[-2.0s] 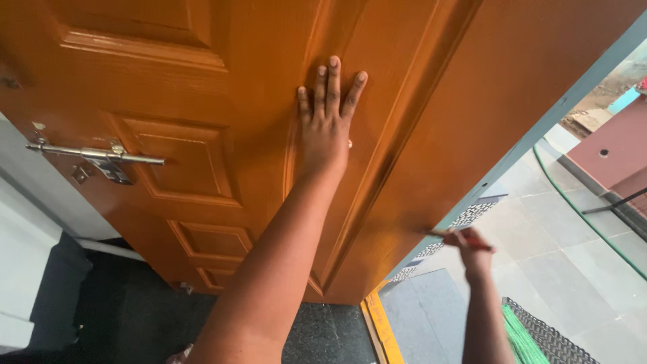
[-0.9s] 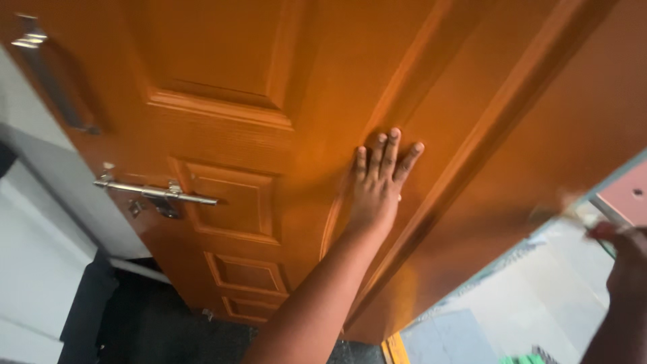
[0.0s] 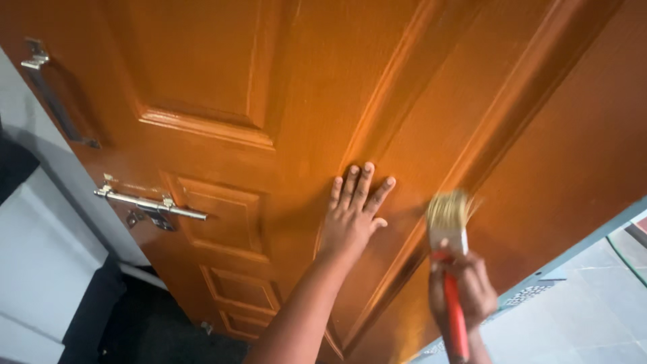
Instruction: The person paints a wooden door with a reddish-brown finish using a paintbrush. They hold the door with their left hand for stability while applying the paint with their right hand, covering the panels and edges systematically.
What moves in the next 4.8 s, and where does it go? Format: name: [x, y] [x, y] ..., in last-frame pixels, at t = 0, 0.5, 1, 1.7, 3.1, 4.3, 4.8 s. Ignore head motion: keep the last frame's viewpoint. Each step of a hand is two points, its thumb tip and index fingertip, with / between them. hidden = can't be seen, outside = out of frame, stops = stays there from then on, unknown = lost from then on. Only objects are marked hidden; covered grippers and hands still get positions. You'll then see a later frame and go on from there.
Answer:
red-handled paintbrush: [449, 258] [407, 241] [407, 202] [343, 284] [321, 241] [446, 289] [429, 322]
left hand: [382, 221]/[391, 176] [342, 197]/[309, 144] [329, 206]/[307, 168] [322, 197]/[311, 168] [309, 191]/[314, 168] [391, 236]/[395, 192] [393, 235]/[396, 191]
right hand: [440, 256]/[444, 261] [408, 243]/[409, 240] [415, 216]/[418, 214] [346, 283]/[345, 291] [319, 242]/[319, 250] [439, 280]/[441, 287] [425, 315]/[423, 318]

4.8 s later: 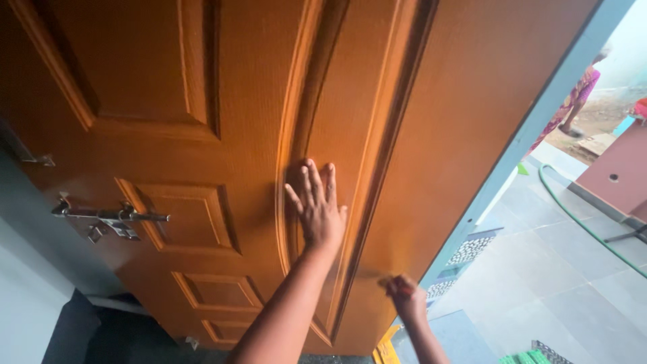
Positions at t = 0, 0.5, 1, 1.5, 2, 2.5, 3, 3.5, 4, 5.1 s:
red-handled paintbrush: [394, 285] [485, 207] [416, 273] [438, 266] [446, 242] [440, 289] [524, 217] [476, 255] [505, 231] [469, 259]
left hand: [344, 208]/[335, 166] [354, 207]/[368, 174] [355, 203]/[368, 174] [355, 205]/[367, 177] [360, 206]/[371, 178] [356, 205]/[367, 176] [355, 205]/[365, 175] stops
right hand: [390, 280]/[389, 283] [476, 202]/[472, 209] [406, 271]/[408, 273] [427, 257]/[426, 254] [440, 242]/[434, 242] [433, 281]/[431, 280] [515, 202]/[508, 202] [470, 249]/[465, 247] [500, 220]/[494, 222] [463, 248]/[460, 250]

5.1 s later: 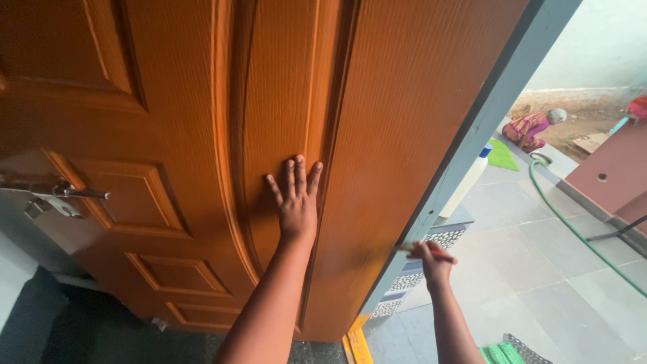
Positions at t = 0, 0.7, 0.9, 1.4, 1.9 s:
red-handled paintbrush: [425, 253] [416, 265] [403, 276] [464, 224] [416, 269]
right hand: [420, 242]/[417, 244] [411, 256]/[407, 256] [399, 267]/[398, 271] [465, 219]/[455, 217] [413, 261]/[409, 263]

